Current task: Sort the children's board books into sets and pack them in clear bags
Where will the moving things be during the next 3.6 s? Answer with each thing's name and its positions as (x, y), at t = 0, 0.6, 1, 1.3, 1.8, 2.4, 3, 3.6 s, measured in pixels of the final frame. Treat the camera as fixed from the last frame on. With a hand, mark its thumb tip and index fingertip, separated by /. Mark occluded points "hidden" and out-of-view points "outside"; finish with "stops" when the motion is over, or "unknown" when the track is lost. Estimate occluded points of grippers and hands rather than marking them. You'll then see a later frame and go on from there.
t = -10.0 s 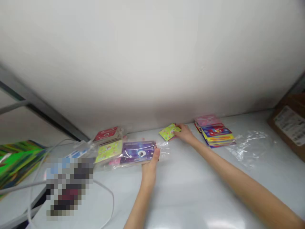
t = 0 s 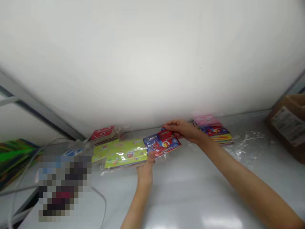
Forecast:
clear plastic bag of board books: hidden (128, 154) (130, 155) (130, 155) (133, 155) (135, 155) stops
lime green board book: hidden (126, 153) (117, 156) (117, 156) (114, 156) hidden hidden hidden
blue and red board book: (162, 142) (162, 142) (145, 151) (145, 151) (139, 152) (135, 154) stops
right hand: (164, 127)/(164, 129) (163, 126)/(166, 129) (156, 133)/(155, 135) (156, 132)/(157, 136) (159, 133)/(156, 136) (159, 134)/(155, 136) (155, 138)/(146, 140) (173, 125)/(173, 127)

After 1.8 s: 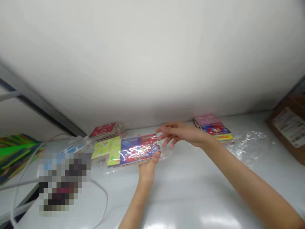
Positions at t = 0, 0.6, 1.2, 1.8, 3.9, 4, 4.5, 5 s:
clear plastic bag of board books: (133, 151) (135, 151) (135, 153) (136, 152) (129, 152) (129, 151) (127, 152) (130, 151)
blue and red board book: (140, 149) (135, 151) (135, 152) (136, 151) (129, 150) (129, 150) (126, 150) hidden
blue and red board book: hidden hidden (172, 127) (171, 128) (165, 138) (167, 136) (160, 136) (137, 147)
left hand: (157, 150)/(148, 139) (160, 150)/(150, 139) (161, 149)/(151, 137) (161, 151)/(159, 148) (148, 150)/(151, 142) (149, 151)/(152, 143) (145, 147)/(149, 140) (149, 147)/(151, 142)
right hand: (160, 130)/(156, 134) (160, 132)/(155, 134) (156, 135)/(147, 137) (173, 124)/(174, 125) (167, 126)/(172, 132) (168, 123)/(171, 129) (165, 122)/(172, 130) (156, 136)/(154, 144)

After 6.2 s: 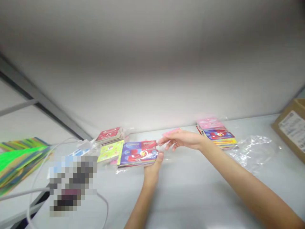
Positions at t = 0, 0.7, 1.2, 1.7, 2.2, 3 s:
right hand: (164, 136)/(160, 144) (166, 138)/(158, 142) (177, 128)/(175, 130) (177, 135)/(176, 129) (180, 135)/(181, 129) (179, 135)/(183, 125)

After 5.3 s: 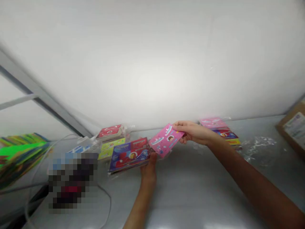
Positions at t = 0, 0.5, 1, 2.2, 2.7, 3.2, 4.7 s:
clear plastic bag of board books: (130, 156) (127, 156) (128, 157) (132, 156) (141, 156) (141, 156) hidden
blue and red board book: (130, 155) (126, 155) (127, 156) (120, 158) (120, 159) (119, 157) hidden
pink board book: (166, 140) (161, 142) (159, 142) (148, 149) (142, 154) (140, 154) hidden
left hand: (153, 152)/(153, 144) (146, 151)/(152, 139) (151, 151)/(151, 140) (159, 154)/(152, 143) (169, 159)/(154, 140) (169, 158)/(158, 144) unknown
right hand: (172, 128)/(174, 131) (169, 133)/(170, 133) (168, 133)/(169, 134) (160, 140)/(172, 149) (166, 141)/(166, 153) (175, 125)/(172, 131) (183, 138)/(184, 134)

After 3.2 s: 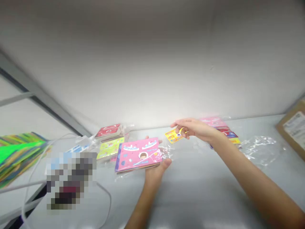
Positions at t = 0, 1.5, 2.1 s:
yellow board book: (174, 135) (175, 135) (174, 123)
right hand: (175, 124)/(172, 130) (182, 137)/(184, 134) (182, 127)/(181, 124)

